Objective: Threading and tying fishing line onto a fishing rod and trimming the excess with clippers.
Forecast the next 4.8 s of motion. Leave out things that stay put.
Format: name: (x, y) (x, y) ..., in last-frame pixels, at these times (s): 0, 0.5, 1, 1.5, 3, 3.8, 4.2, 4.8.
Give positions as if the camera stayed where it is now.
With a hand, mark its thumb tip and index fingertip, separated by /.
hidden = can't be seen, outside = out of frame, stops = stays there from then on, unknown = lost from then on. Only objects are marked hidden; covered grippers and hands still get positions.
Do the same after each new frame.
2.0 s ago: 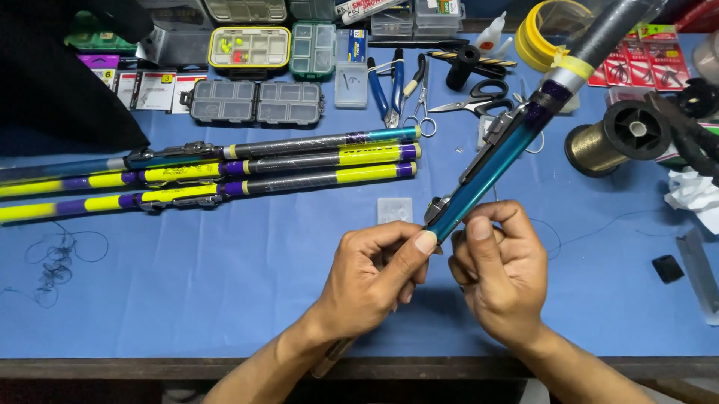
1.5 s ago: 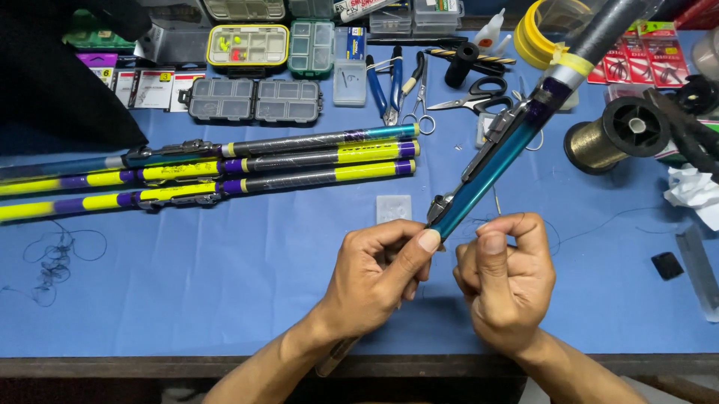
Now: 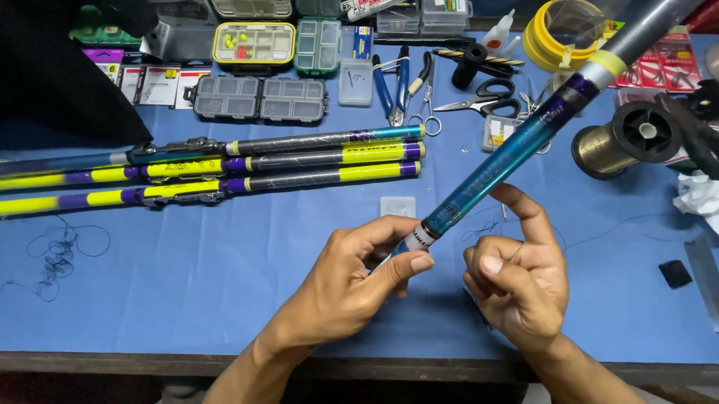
teal and grey telescopic fishing rod: (535, 132) (561, 140) (545, 130) (525, 125) (558, 145) (555, 140) stops
left hand: (431, 259)/(427, 253) (435, 259)/(419, 222) (432, 261)/(418, 240) (421, 257)/(424, 243) (434, 265)/(418, 245) (423, 256)/(406, 238) (433, 271)/(420, 256) (428, 259)/(412, 242)
right hand: (490, 256)/(492, 186) (488, 258)/(501, 192) (488, 257)/(502, 185) (493, 254)/(508, 176) (489, 262)/(511, 190) (487, 261)/(508, 189) stops

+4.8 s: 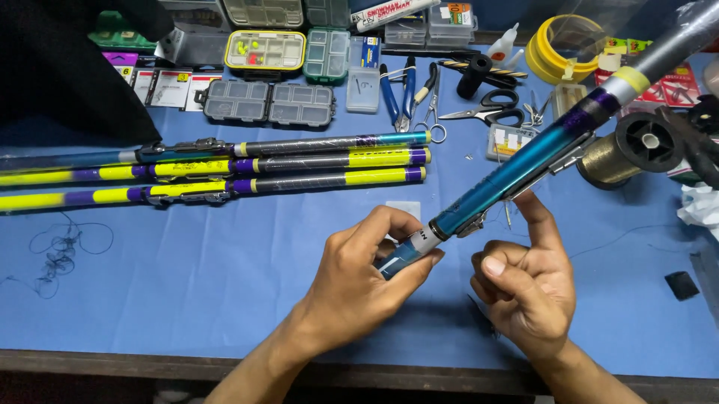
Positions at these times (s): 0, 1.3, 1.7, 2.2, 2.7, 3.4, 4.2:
teal and grey telescopic fishing rod: (558, 138) (554, 140) (549, 139) (539, 113) (494, 84) (412, 169) (266, 232)
thin dark fishing line: (579, 254) (579, 252) (579, 251) (548, 258) (532, 258) (478, 280) (467, 282)
left hand: (435, 257)/(419, 239) (443, 269)/(439, 263) (445, 261)/(424, 290) (420, 250)/(404, 281) (391, 241)/(400, 264) (323, 360)/(352, 357) (247, 398)/(289, 376)
right hand: (492, 261)/(510, 191) (491, 260)/(508, 184) (489, 263)/(505, 189) (452, 270)/(436, 280) (499, 284)/(476, 286) (553, 259)/(543, 236) (494, 263)/(494, 249)

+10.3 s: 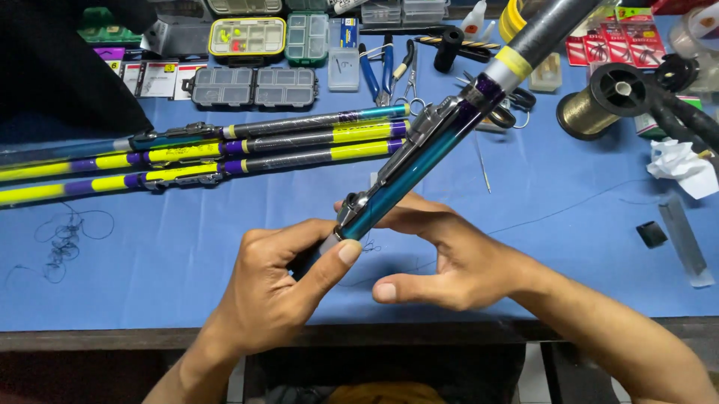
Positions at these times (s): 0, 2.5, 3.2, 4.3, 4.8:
teal and grey telescopic fishing rod: (463, 118) (454, 111) (446, 104) (438, 108) (446, 102)
thin dark fishing line: (517, 226) (426, 257) (424, 234) (420, 228) (422, 225)
long metal threading needle: (483, 163) (483, 163) hidden (543, 102) (468, 146)
left hand: (351, 248)/(353, 253) (350, 239)/(347, 248) (347, 231)/(341, 244) (341, 227)/(341, 239) (351, 223)/(347, 236)
right hand: (377, 288)/(345, 220) (675, 266)/(668, 256) (470, 141)/(486, 144) (569, 68)/(570, 79) (477, 112)/(493, 128)

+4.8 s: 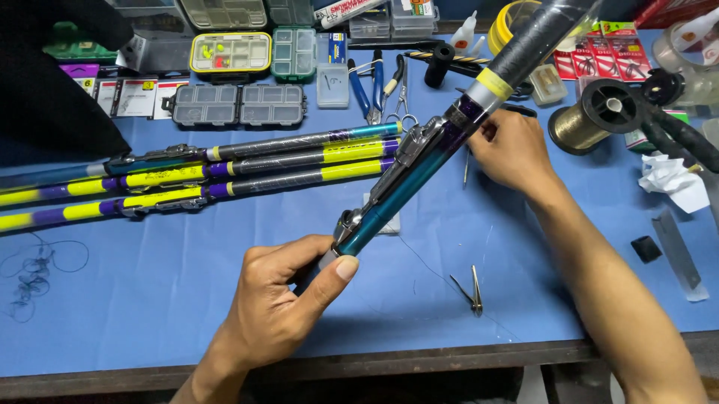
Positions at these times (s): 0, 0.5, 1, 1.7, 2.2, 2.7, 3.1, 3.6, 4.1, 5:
teal and grey telescopic fishing rod: (449, 135) (465, 129) (491, 115) (485, 161) (413, 249) (438, 293) (439, 236) (481, 255) (502, 247) (509, 247)
thin dark fishing line: (427, 265) (426, 258) (442, 237) (503, 233) (498, 246) (513, 235) (527, 224) (590, 265) (556, 253) (552, 256)
left hand: (351, 265)/(347, 276) (359, 259)/(350, 276) (386, 239)/(393, 244) (382, 263)/(375, 275) (315, 328)/(303, 337) (323, 354)/(308, 377) (335, 322)/(329, 348) (363, 343)/(352, 371) (387, 335)/(376, 360) (388, 337)/(380, 358)
right hand: (473, 130)/(489, 146) (477, 148)/(489, 165) (477, 143)/(498, 165) (575, 250)/(559, 272) unknown

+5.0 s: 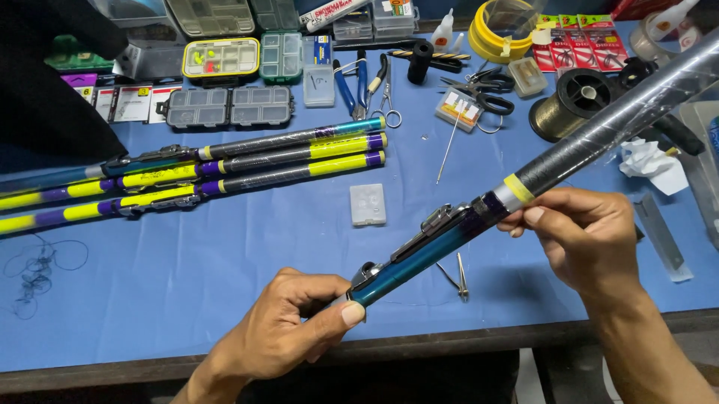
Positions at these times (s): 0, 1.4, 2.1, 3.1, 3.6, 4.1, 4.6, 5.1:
teal and grey telescopic fishing rod: (472, 222) (518, 276) (522, 279) (474, 217) (446, 276) (467, 199) (514, 112) (512, 144)
thin dark fishing line: (517, 232) (456, 239) (437, 259) hidden hidden hidden (565, 207) (558, 195)
left hand: (359, 310)/(354, 333) (399, 334)/(394, 364) (392, 337)/(390, 370) (362, 303)/(344, 329) (349, 339)/(325, 360) (352, 295)/(349, 319) (397, 235)/(400, 267) (396, 244)/(405, 288)
right hand: (528, 214)/(520, 206) (439, 196)/(421, 203) (489, 266)/(468, 261) (627, 328)/(650, 334) unknown

